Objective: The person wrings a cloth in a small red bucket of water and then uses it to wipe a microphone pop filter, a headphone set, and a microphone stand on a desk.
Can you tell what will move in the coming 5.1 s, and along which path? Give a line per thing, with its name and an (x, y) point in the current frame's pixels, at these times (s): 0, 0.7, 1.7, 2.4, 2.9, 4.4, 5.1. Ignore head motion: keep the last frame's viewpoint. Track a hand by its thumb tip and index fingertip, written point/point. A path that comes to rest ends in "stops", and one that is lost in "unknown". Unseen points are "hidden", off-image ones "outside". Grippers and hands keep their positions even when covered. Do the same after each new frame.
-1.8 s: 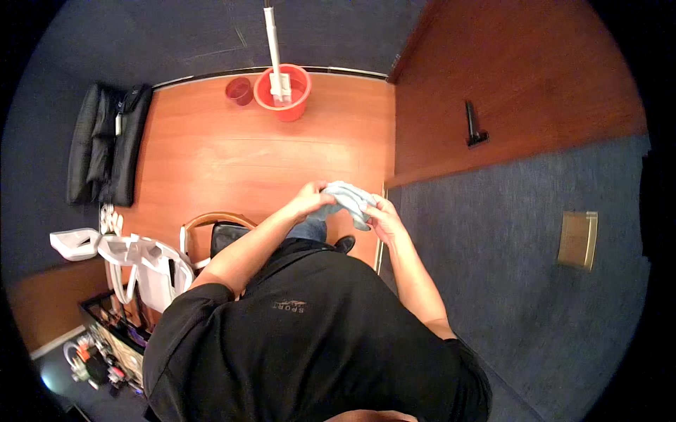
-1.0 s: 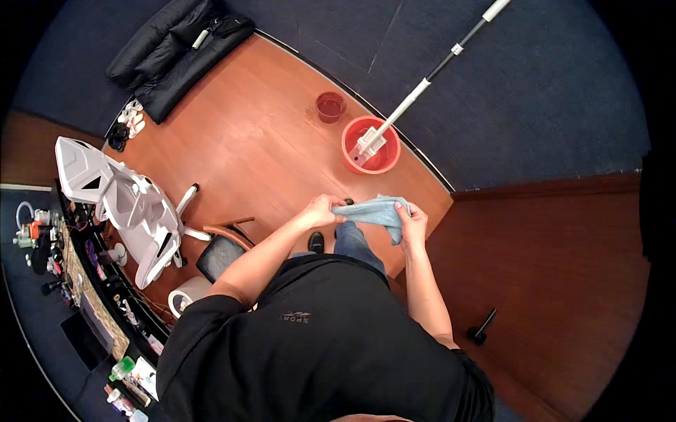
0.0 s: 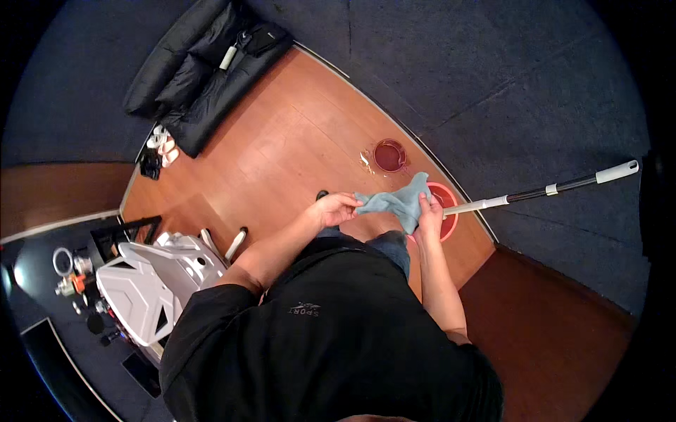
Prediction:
light blue cloth: (397, 203) (380, 161) (389, 147) (388, 146) (391, 139) (391, 143) (374, 145)
left hand: (359, 196)/(359, 193) (371, 133)/(369, 120) (388, 145)/(388, 143) (392, 149)/(388, 154) (394, 144)/(390, 150) (396, 141)/(393, 148) (393, 151)/(385, 154)
right hand: (421, 190)/(416, 186) (405, 181)/(413, 183) (386, 152)/(391, 156) (390, 148)/(386, 147) (394, 140)/(389, 141) (394, 143)/(390, 144) (384, 144)/(383, 146)

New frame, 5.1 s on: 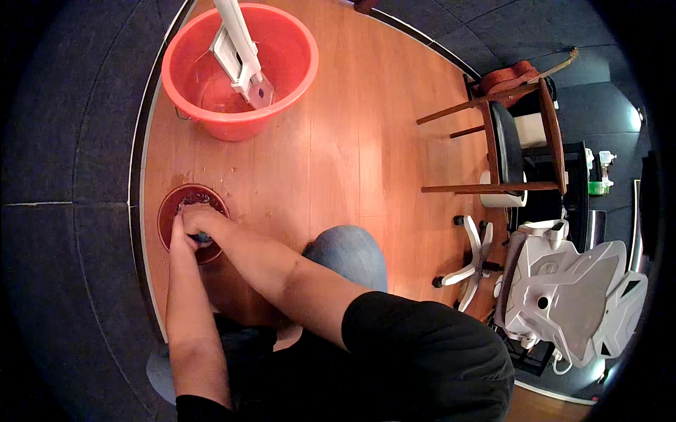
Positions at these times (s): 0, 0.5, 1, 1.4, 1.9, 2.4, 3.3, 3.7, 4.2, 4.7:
light blue cloth: (201, 236) (174, 231) (185, 234) (185, 227) (188, 227) (198, 230) (186, 225) (182, 229) (188, 216) (202, 229)
left hand: (183, 200)/(198, 205) (170, 209)/(177, 209) (181, 212)/(181, 213) (176, 218)/(178, 215) (169, 205)/(181, 206) (186, 196)/(197, 200) (171, 201)/(189, 211) (160, 201)/(184, 210) (189, 246)/(167, 197) (184, 227)/(179, 205)
right hand: (186, 227)/(191, 223) (164, 218)/(169, 212) (163, 212)/(179, 214) (187, 210)/(193, 201) (178, 212)/(180, 223) (202, 239)/(198, 228) (184, 234)/(179, 229) (176, 232)/(170, 227) (182, 221)/(178, 217) (192, 244)/(184, 235)

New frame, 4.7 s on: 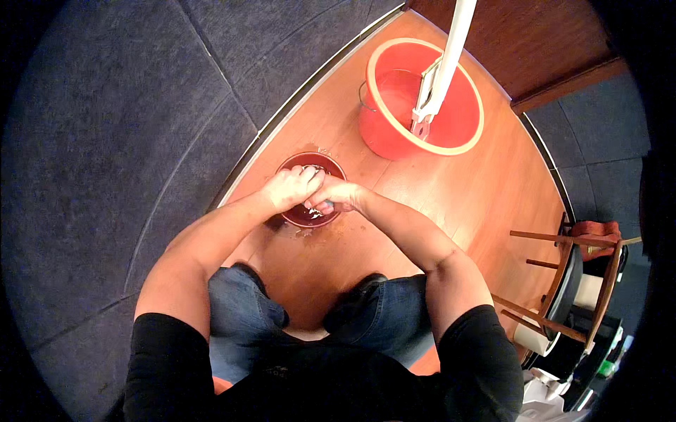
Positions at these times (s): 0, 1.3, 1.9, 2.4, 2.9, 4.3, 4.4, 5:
light blue cloth: (323, 200) (314, 182) (302, 182) (305, 185) (309, 191) (314, 190) (317, 185) hidden
left hand: (309, 188)/(318, 170) (300, 198)/(310, 161) (297, 180)/(296, 173) (301, 194)/(294, 187) (313, 206)/(307, 200) (333, 160)/(331, 164) (330, 163)/(328, 165) unknown
right hand: (307, 204)/(307, 193) (302, 189)/(305, 188) (297, 195)/(300, 188) (308, 191)/(312, 188) (310, 187)/(313, 182) (302, 206)/(328, 183) (302, 206)/(333, 187) unknown

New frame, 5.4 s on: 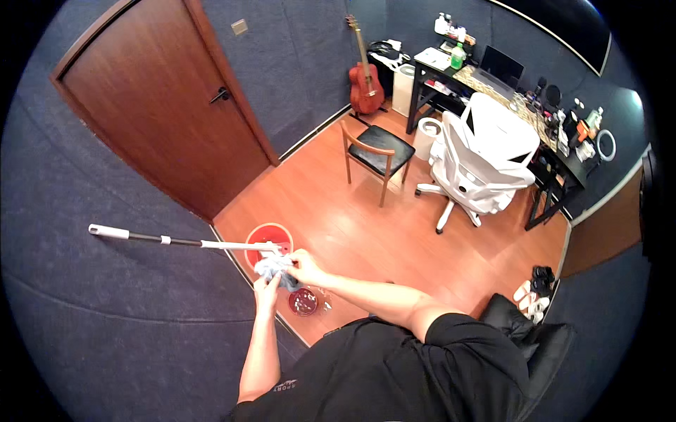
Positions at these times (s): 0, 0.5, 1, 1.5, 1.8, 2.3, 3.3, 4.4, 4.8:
light blue cloth: (277, 268) (341, 254) (377, 206) (387, 218) (402, 219) (429, 221) (437, 214) (435, 247) (505, 279)
left hand: (278, 272)/(278, 268) (337, 242)/(329, 228) (364, 190)/(371, 185) (370, 189)/(362, 170) (384, 189)/(403, 191) (428, 206)/(440, 204) (430, 201)/(442, 200) (419, 223)/(421, 232) (508, 273)/(510, 259)
right hand: (283, 265)/(287, 259) (341, 221)/(336, 227) (379, 200)/(371, 199) (384, 207)/(375, 208) (399, 207)/(391, 202) (436, 205)/(435, 201) (442, 202)/(433, 200) (458, 212)/(448, 231) (516, 264)/(502, 250)

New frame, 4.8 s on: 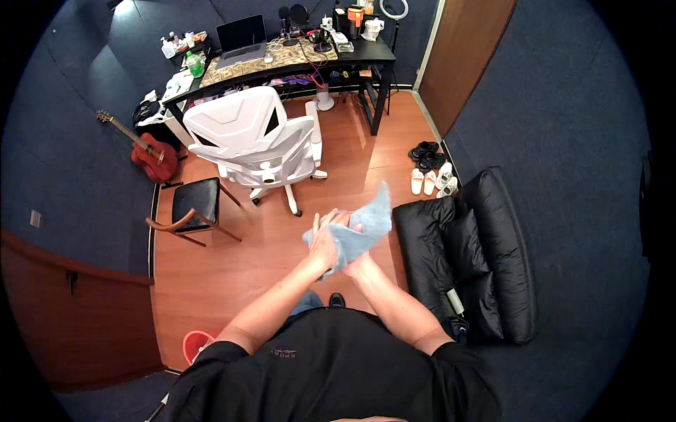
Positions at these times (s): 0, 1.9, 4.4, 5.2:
light blue cloth: (352, 234) (336, 58) (287, 22) (284, 38)
round black pop filter: (299, 15) (299, 15) hidden (284, 37)
left hand: (346, 229)/(339, 212) (328, 63)/(332, 56) (289, 18)/(287, 17) (276, 28)/(280, 31)
right hand: (348, 213)/(325, 211) (337, 54)/(330, 45) (308, 34)/(308, 37) (309, 35)/(308, 38)

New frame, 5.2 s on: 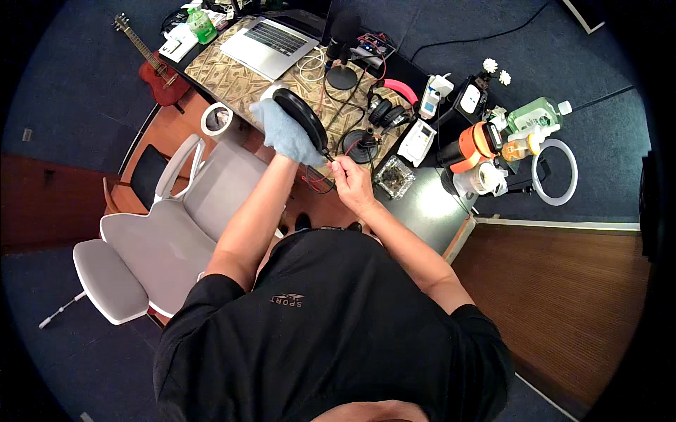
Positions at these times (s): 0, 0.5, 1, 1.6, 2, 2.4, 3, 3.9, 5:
light blue cloth: (285, 133) (314, 161) (311, 162) (312, 177) (328, 172) (318, 172) (302, 169) (308, 174) (358, 197)
round black pop filter: (301, 118) (307, 103) (302, 104) (290, 108) (321, 95) (304, 91) (312, 86) (341, 89) (355, 89)
left hand: (291, 94)/(299, 103) (335, 149)/(330, 154) (330, 157)/(333, 150) (326, 182)/(326, 172) (335, 179)/(337, 167) (328, 170)/(332, 157) (314, 168)/(315, 156) (322, 180)/(320, 166) (321, 189)/(335, 182)
right hand: (334, 160)/(333, 160) (332, 151)/(333, 152) (333, 160)/(339, 166) (340, 182)/(346, 180) (351, 179)/(357, 180) (375, 171)/(373, 162) (361, 155)/(365, 152) (372, 158)/(377, 145) (381, 199)/(359, 170)

